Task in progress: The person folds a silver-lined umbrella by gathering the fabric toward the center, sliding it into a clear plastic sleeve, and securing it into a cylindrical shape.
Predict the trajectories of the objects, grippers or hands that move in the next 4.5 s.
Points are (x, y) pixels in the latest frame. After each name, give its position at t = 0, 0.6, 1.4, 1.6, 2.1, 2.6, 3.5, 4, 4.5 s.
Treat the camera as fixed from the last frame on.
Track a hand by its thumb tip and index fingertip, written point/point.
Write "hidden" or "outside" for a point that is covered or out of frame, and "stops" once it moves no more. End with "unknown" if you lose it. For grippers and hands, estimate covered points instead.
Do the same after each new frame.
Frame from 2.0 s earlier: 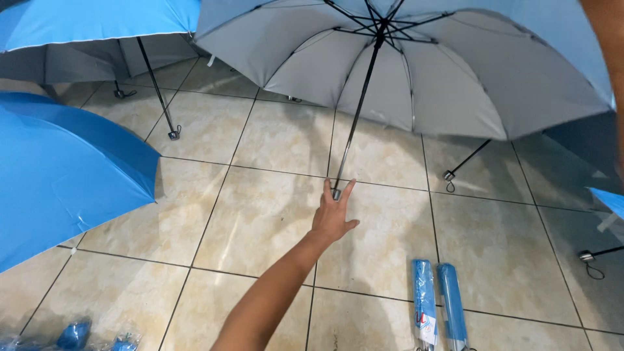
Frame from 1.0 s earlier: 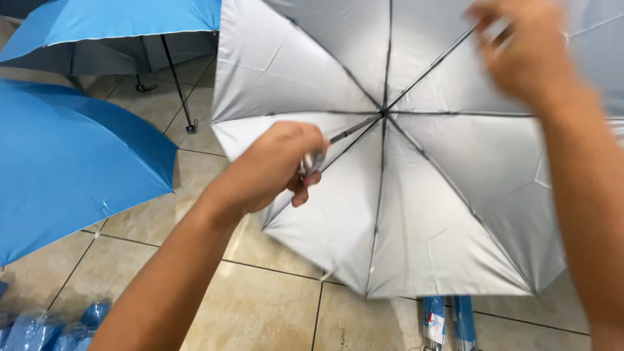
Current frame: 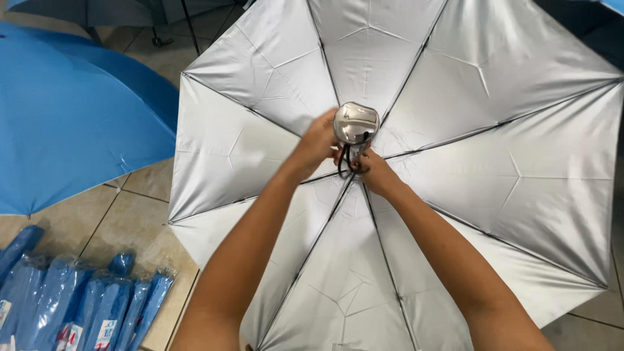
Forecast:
blue umbrella with silver lining: (356, 168) (344, 178) (336, 193) (334, 192) (335, 197) (333, 196) (327, 192) (335, 186) (342, 184)
left hand: (341, 119)/(353, 119) (349, 181)/(349, 167) (341, 185)/(338, 190) (343, 173)/(339, 177) (345, 180)/(343, 182) (345, 176)/(343, 180) (340, 163)/(333, 164) (344, 158)/(338, 157) (345, 210)/(326, 203)
right hand: (340, 168)/(354, 167) (346, 180)/(345, 178) (335, 191)/(340, 185) (329, 197)/(336, 188) (331, 197)/(337, 194) (336, 191)/(339, 197) (326, 171)/(338, 172) (337, 159)/(342, 161) (346, 164)/(351, 162)

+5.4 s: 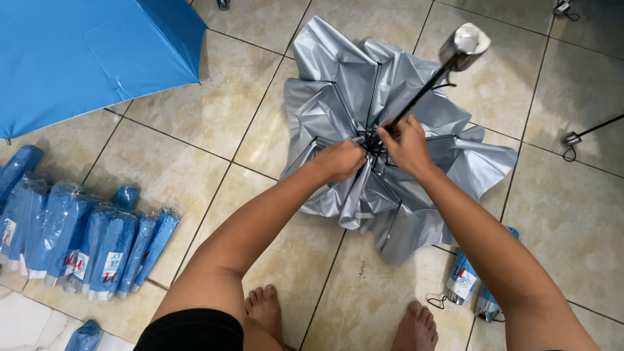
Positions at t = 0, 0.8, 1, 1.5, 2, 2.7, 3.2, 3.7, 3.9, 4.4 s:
blue umbrella with silver lining: (376, 144) (378, 147) (380, 144) (382, 144) (384, 145) (384, 146) (387, 146) (391, 146) (396, 142) (401, 140)
left hand: (364, 159)/(361, 163) (365, 166)/(357, 152) (349, 158)/(351, 159) (365, 159)/(368, 149) (347, 145)/(344, 130) (349, 169)/(363, 149) (375, 173)/(363, 174) (360, 167)/(340, 170) (351, 185)/(335, 177) (341, 180)/(324, 160)
right hand: (380, 130)/(384, 127) (379, 131)/(384, 129) (395, 124)/(399, 121) (404, 124)/(406, 122) (396, 129)/(401, 126) (384, 126)/(387, 128) (385, 127)/(389, 130) (400, 123)/(402, 127) (407, 121)/(408, 126) (413, 122)/(414, 124)

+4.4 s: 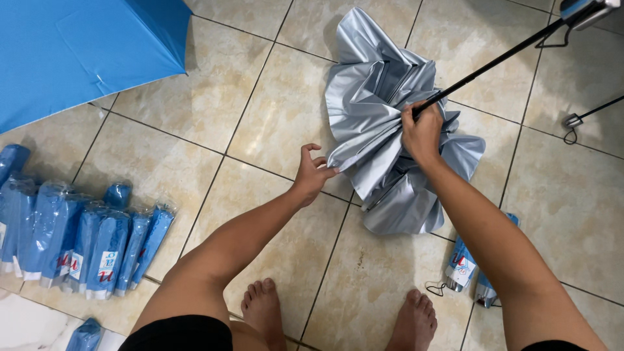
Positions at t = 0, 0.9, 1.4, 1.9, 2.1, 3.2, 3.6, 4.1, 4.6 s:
blue umbrella with silver lining: (398, 127) (401, 128) (404, 128) (404, 130) (403, 129) (391, 141) (386, 145) (394, 149) (397, 145)
left hand: (336, 170)/(319, 150) (334, 180)/(336, 167) (346, 163)/(352, 152) (350, 167)/(355, 152) (365, 176)/(362, 155) (342, 122)/(322, 134) (341, 135)/(337, 111) (355, 175)/(383, 136) (371, 157)/(375, 148)
right hand: (409, 108)/(411, 110) (418, 103)/(419, 108) (417, 105)/(418, 110) (418, 107)/(419, 111) (416, 108)/(417, 113) (404, 127)/(409, 129) (390, 142)/(396, 144) (386, 132)/(395, 131) (400, 135)/(406, 131)

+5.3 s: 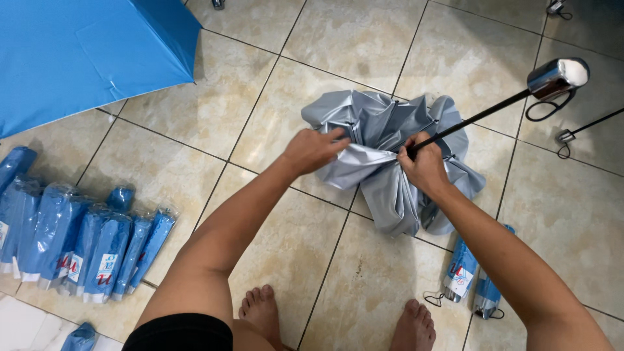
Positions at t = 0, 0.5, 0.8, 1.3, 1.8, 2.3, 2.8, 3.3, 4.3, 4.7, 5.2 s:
left hand: (332, 152)/(345, 143) (324, 143)/(338, 141) (344, 144)/(336, 140) (361, 182)/(390, 154) (383, 170)/(379, 163) (338, 147)/(337, 144) (351, 164)/(370, 141) (365, 192)/(388, 164) (358, 165)/(370, 144) (357, 148)/(341, 152) (325, 171)/(360, 130)
right hand: (403, 150)/(408, 147) (405, 152)/(411, 149) (401, 152)/(406, 148) (389, 151)/(392, 143) (402, 144)/(405, 143) (402, 147)/(407, 145) (382, 155)/(389, 157) (396, 148)/(405, 147) (379, 170)/(385, 168) (399, 150)/(401, 147) (392, 159)/(395, 157)

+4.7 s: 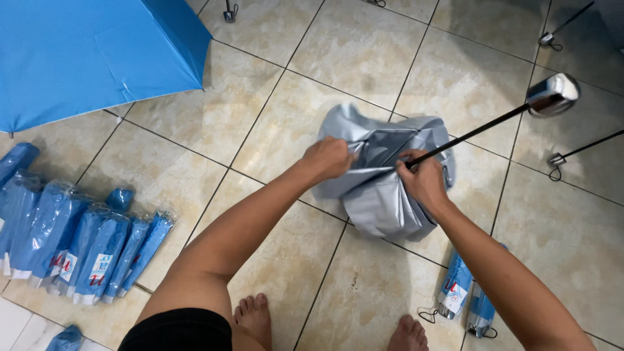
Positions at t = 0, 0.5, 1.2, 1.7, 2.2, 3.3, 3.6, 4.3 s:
left hand: (357, 160)/(341, 163) (325, 181)/(360, 143) (357, 194)/(364, 171) (385, 215)/(375, 216) (393, 208)/(380, 209) (345, 165)/(360, 160) (343, 157)/(353, 158) (362, 174)/(367, 147)
right hand: (397, 165)/(400, 161) (390, 172)/(393, 170) (383, 163)/(389, 160) (380, 166)/(381, 162) (378, 173)/(387, 175) (391, 175)/(398, 175) (392, 177)/(399, 177) (381, 180)/(385, 173)

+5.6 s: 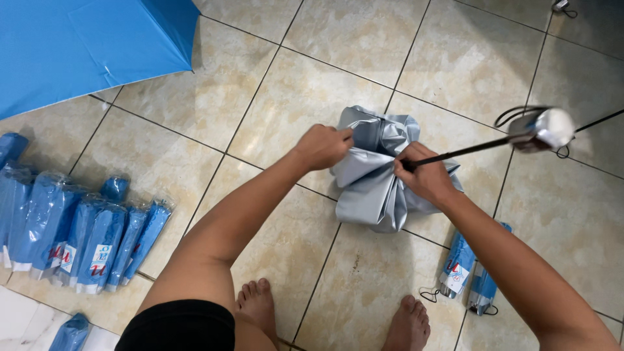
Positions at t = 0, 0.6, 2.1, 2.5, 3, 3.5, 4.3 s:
blue umbrella with silver lining: (390, 166) (394, 166) (393, 178) (395, 179) stops
left hand: (341, 147)/(347, 144) (346, 147)/(352, 146) (366, 173)/(376, 164) (353, 162)/(363, 155) (350, 152)/(355, 154) (341, 144)/(335, 134) (354, 173)/(362, 171)
right hand: (393, 163)/(399, 162) (400, 159)/(407, 159) (388, 177)/(392, 174) (389, 177)/(394, 173) (394, 170)/(399, 166) (394, 174)/(398, 172) (393, 175)/(399, 175)

